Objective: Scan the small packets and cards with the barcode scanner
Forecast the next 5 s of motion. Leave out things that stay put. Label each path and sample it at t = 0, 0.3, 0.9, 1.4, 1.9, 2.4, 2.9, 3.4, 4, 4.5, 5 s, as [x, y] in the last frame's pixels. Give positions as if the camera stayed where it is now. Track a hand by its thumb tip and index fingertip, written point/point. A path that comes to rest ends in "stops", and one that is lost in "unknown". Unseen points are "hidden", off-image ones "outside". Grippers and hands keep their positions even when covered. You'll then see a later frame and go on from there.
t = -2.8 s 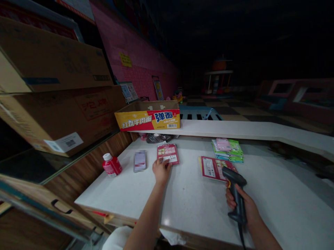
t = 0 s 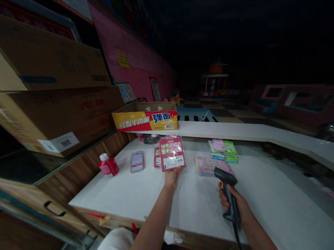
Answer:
black handheld barcode scanner: [229, 193] [215, 190] [206, 190] [227, 192] [235, 193] stops
red sticker packet with white label: [172, 153] [172, 153] [172, 154] [172, 154] [168, 157] [165, 156] [165, 154] [164, 153] [162, 153] [160, 156] [160, 157]
left hand: [181, 166]/[175, 160] [181, 167]/[176, 161] [181, 167]/[176, 160] [180, 167]/[175, 161] [176, 164]/[173, 162] [172, 163]/[172, 168] [171, 166]/[172, 159] [178, 167]/[178, 162] [177, 166]/[177, 163] [173, 170]/[174, 166] [186, 163]/[187, 164]
right hand: [226, 185]/[220, 187] [210, 183]/[208, 184] [197, 183]/[200, 189] [220, 184]/[218, 186] [231, 186]/[226, 187] [232, 185]/[228, 187] [232, 185]/[228, 186] [233, 185]/[228, 186] stops

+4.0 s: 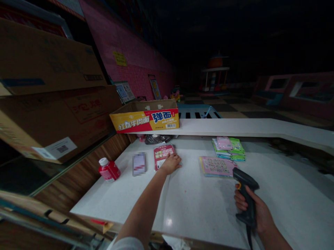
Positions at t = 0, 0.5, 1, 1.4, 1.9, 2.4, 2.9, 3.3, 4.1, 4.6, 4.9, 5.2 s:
black handheld barcode scanner: [247, 196] [247, 195] [247, 194] [248, 193] [249, 194] [245, 196] [221, 197] [225, 196] [238, 189] stops
pink sticker packet: [218, 166] [218, 166] [218, 166] [220, 165] [214, 164] [186, 153] [187, 153] [187, 153] [179, 157] [162, 157] stops
left hand: [181, 166]/[181, 163] [177, 171]/[177, 166] [190, 164]/[191, 165] [208, 164]/[200, 160] [200, 162]/[198, 162] [193, 168]/[187, 161] [193, 168]/[188, 163] [193, 168]/[187, 163] [184, 167]/[179, 163] [161, 164]/[158, 167] [166, 170]/[164, 165] [171, 172]/[169, 164]
right hand: [243, 187]/[238, 187] [243, 187]/[238, 187] [244, 185]/[238, 186] [245, 184]/[239, 186] [245, 184]/[240, 185] [239, 187]/[234, 188] [211, 192]/[215, 196] [214, 191]/[218, 195] [235, 181]/[230, 182] stops

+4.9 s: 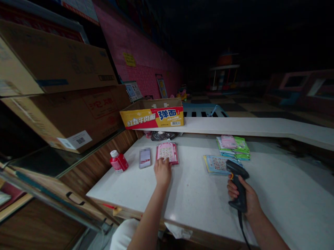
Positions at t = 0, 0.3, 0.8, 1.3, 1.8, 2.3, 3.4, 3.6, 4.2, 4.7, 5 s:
black handheld barcode scanner: [239, 185] [239, 184] [238, 183] [239, 182] [239, 182] [230, 184] [227, 185] [233, 186] [236, 186] stops
light blue sticker packet: [219, 164] [219, 164] [219, 164] [222, 161] [212, 162] [189, 148] [186, 148] [186, 148] [169, 150] [166, 153] [166, 153]
left hand: [170, 164]/[168, 159] [174, 166]/[172, 159] [197, 165]/[198, 159] [210, 163]/[204, 160] [197, 161]/[195, 159] [192, 161]/[186, 155] [189, 161]/[184, 155] [189, 160]/[185, 155] [171, 156]/[168, 155] [167, 161]/[168, 165] [174, 168]/[174, 161]
right hand: [237, 176]/[232, 179] [237, 176]/[232, 179] [237, 175]/[231, 177] [238, 174]/[231, 177] [237, 174]/[231, 176] [225, 175]/[222, 178] [219, 177]/[219, 180] [229, 177]/[225, 179] [232, 178]/[228, 180] stops

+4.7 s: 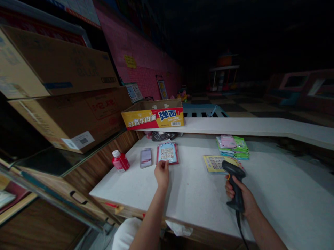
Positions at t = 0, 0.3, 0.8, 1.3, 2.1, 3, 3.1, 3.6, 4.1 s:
black handheld barcode scanner: [235, 185] [235, 185] [235, 184] [236, 184] [236, 182] [218, 188] [215, 189] [217, 188] [231, 183]
yellow sticker packet: [218, 163] [218, 163] [218, 163] [218, 163] [212, 164] [188, 147] stops
left hand: [167, 161]/[168, 164] [174, 167]/[175, 160] [175, 167]/[173, 159] [201, 166]/[201, 160] [203, 162]/[198, 160] [186, 161]/[183, 160] stops
right hand: [231, 177]/[227, 179] [231, 177]/[228, 179] [232, 176]/[228, 178] [233, 175]/[229, 177] [233, 174]/[229, 176] [210, 182]/[212, 185] [207, 184]/[209, 186] [208, 182]/[210, 185] [226, 176]/[224, 177]

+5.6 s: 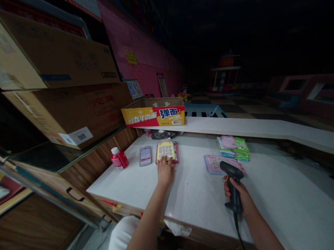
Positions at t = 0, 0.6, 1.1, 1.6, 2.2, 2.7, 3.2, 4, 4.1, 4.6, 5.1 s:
black handheld barcode scanner: [233, 185] [235, 184] [236, 183] [236, 183] [236, 185] [217, 189] [215, 190] [239, 185] stops
pink sticker packet: [218, 164] [218, 164] [220, 163] [215, 162] [190, 149] [187, 147] [186, 147] [187, 147] [186, 148] [164, 151] [165, 151]
left hand: [173, 166]/[172, 159] [182, 166]/[185, 160] [211, 161]/[204, 157] [207, 159]/[203, 159] [193, 162]/[187, 158] [189, 162]/[185, 158] [188, 162]/[185, 158] [188, 162]/[185, 158] [187, 162]/[183, 159] [166, 157]/[164, 159] [170, 166]/[170, 158]
right hand: [229, 179]/[226, 179] [231, 177]/[227, 178] [233, 175]/[228, 177] [233, 176]/[228, 177] [233, 177]/[228, 178] [210, 183]/[210, 182] [206, 184]/[208, 188] [235, 177]/[232, 180] stops

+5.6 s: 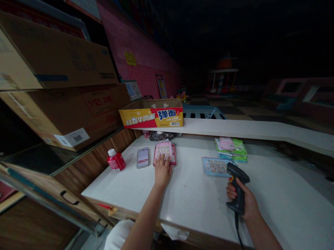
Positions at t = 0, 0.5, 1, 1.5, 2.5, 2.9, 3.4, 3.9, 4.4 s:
black handheld barcode scanner: [238, 187] [239, 184] [238, 184] [238, 183] [237, 187] [224, 192] [219, 206] [214, 193] [233, 188]
light blue sticker packet: [218, 167] [218, 167] [220, 166] [221, 167] [186, 157] stops
left hand: [171, 165]/[171, 158] [202, 163]/[202, 161] [205, 163]/[201, 160] [210, 163]/[204, 161] [186, 167]/[181, 165] stops
right hand: [234, 179]/[232, 182] [236, 176]/[232, 179] [236, 174]/[233, 178] [236, 174]/[233, 179] [234, 178]/[231, 181] [216, 184]/[217, 186] [209, 202]/[212, 201] [205, 188]/[209, 189] [230, 180]/[225, 182]

